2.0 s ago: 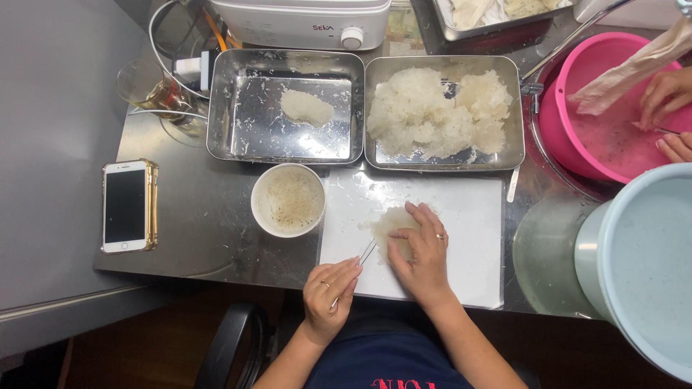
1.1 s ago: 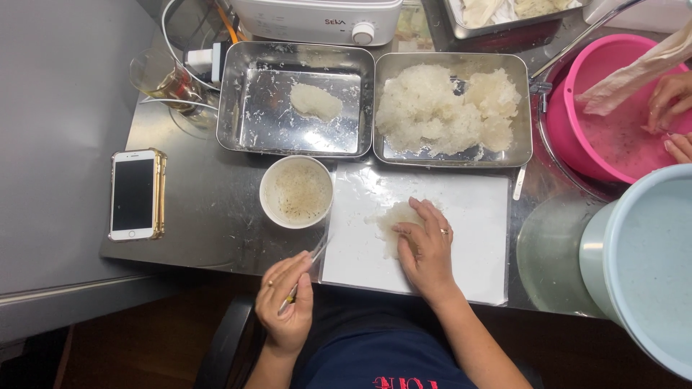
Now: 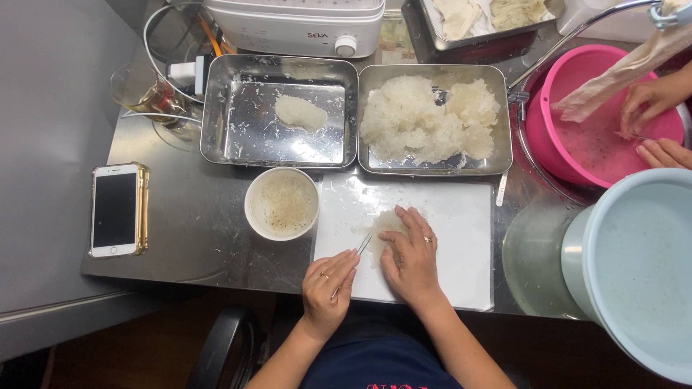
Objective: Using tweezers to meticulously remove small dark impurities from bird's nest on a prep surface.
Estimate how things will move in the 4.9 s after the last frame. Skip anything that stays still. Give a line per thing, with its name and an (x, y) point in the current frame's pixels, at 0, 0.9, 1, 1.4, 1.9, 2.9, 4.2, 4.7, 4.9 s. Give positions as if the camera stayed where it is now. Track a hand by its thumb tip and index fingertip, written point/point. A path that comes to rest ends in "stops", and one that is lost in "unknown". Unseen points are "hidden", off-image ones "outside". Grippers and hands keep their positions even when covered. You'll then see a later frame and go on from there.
metal tweezers: (354, 258) (357, 263) (359, 263) (356, 261) (269, 252) (369, 270) stops
left hand: (353, 268)/(358, 258) (350, 272)/(359, 263) (352, 272)/(360, 263) (346, 270)/(354, 261) (271, 265)/(273, 257) (368, 278)/(374, 272) (355, 274)/(363, 267) (355, 276)/(363, 269) (359, 277)/(368, 270)
right hand: (389, 248)/(382, 237) (382, 246)/(383, 240) (385, 244)/(385, 244) (387, 244)/(387, 245) (382, 251)/(375, 236) (401, 244)/(388, 237) (393, 245)/(391, 248) (398, 243)/(387, 240) (390, 249)/(387, 244)

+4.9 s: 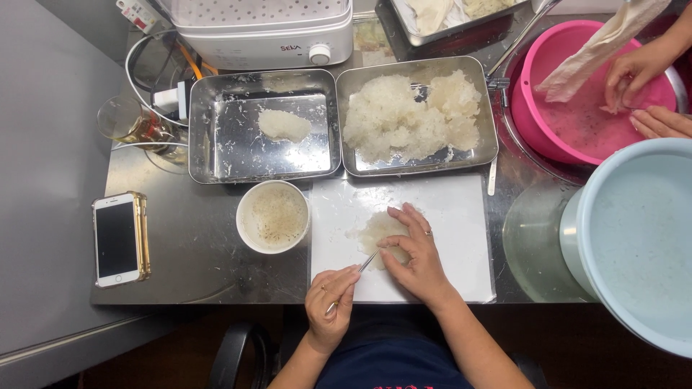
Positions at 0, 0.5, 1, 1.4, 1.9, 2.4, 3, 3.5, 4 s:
metal tweezers: (358, 272) (361, 272) (351, 269) (265, 269) (264, 274) (276, 278) (324, 279) (351, 270) (356, 267)
left hand: (351, 283)/(359, 275) (357, 286)/(363, 276) (343, 280)/(350, 272) (268, 285)/(268, 273) (267, 285)/(267, 277) (271, 299)/(275, 287) (317, 290)/(322, 279) (347, 282)/(353, 272) (353, 279)/(359, 271)
right hand: (381, 251)/(378, 247) (384, 248)/(380, 247) (390, 243)/(387, 243) (376, 254)/(382, 236) (333, 246)/(351, 234) (361, 255)/(382, 216) (368, 240)/(368, 215) (383, 242)/(380, 235) (385, 242)/(380, 234)

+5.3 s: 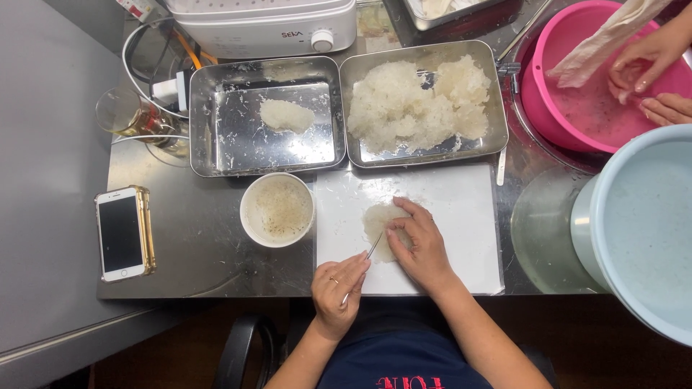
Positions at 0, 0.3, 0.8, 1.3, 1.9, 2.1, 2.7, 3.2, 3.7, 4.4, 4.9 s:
metal tweezers: (367, 258) (363, 258) (362, 259) (366, 257) (364, 258) (364, 259) (367, 260) (359, 261) (269, 255) (357, 262) (365, 264)
left hand: (362, 270)/(369, 263) (358, 270)/(364, 261) (356, 274)/(362, 265) (362, 270)/(368, 261) (359, 271)/(364, 261) (360, 270)/(365, 261) (361, 275)/(367, 265) (354, 273)/(361, 265) (270, 264)/(274, 259) (352, 276)/(356, 263) (359, 278)/(364, 267)
right hand: (389, 231)/(389, 227) (391, 231)/(389, 225) (396, 233)/(385, 225) (395, 232)/(385, 227) (389, 236)/(386, 228) (389, 235)/(386, 227) (384, 241)/(384, 226) (392, 236)/(393, 237) (398, 232)/(401, 208) (407, 237)/(411, 231) (403, 234)/(393, 237)

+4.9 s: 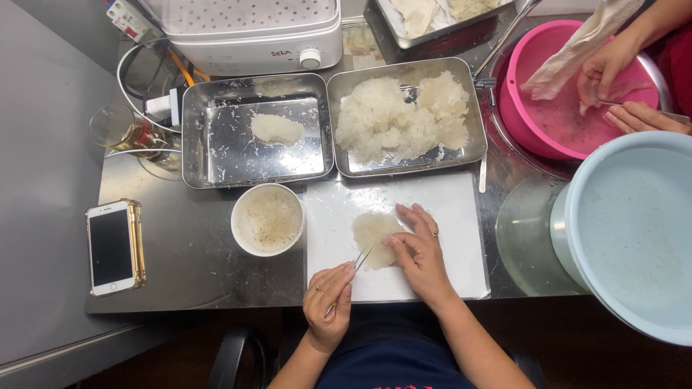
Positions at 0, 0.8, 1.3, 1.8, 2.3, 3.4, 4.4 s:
metal tweezers: (354, 270) (364, 268) (364, 266) (367, 268) (369, 268) (369, 268) (341, 265)
left hand: (348, 284)/(353, 273) (359, 282)/(365, 272) (359, 279)/(365, 270) (362, 282)/(368, 272) (363, 280)/(370, 271) (362, 282)/(368, 272) (334, 280)/(339, 268)
right hand: (390, 240)/(381, 244) (397, 238)/(383, 238) (393, 240)/(384, 242) (387, 244)/(385, 244) (387, 244)/(386, 246) (387, 244)/(389, 247) (405, 239)/(400, 233)

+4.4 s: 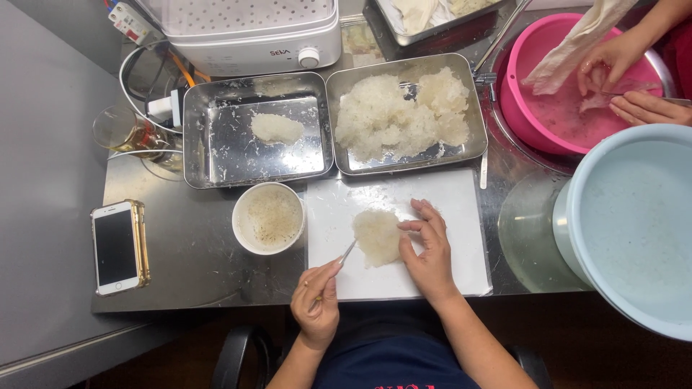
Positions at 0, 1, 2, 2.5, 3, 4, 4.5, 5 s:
metal tweezers: (339, 263) (344, 280) (351, 281) (347, 281) (350, 277) (336, 278) (343, 274) (343, 273)
left hand: (333, 277)/(338, 266) (339, 297)/(344, 288) (348, 294)/(354, 286) (340, 294)/(349, 285) (343, 291)/(350, 281) (331, 293)/(335, 282) (339, 288)/(345, 278) (340, 287)/(345, 279)
right hand: (404, 236)/(399, 230) (390, 247)/(379, 245) (390, 247)/(379, 245) (371, 264)/(371, 249) (376, 256)/(377, 257) stops

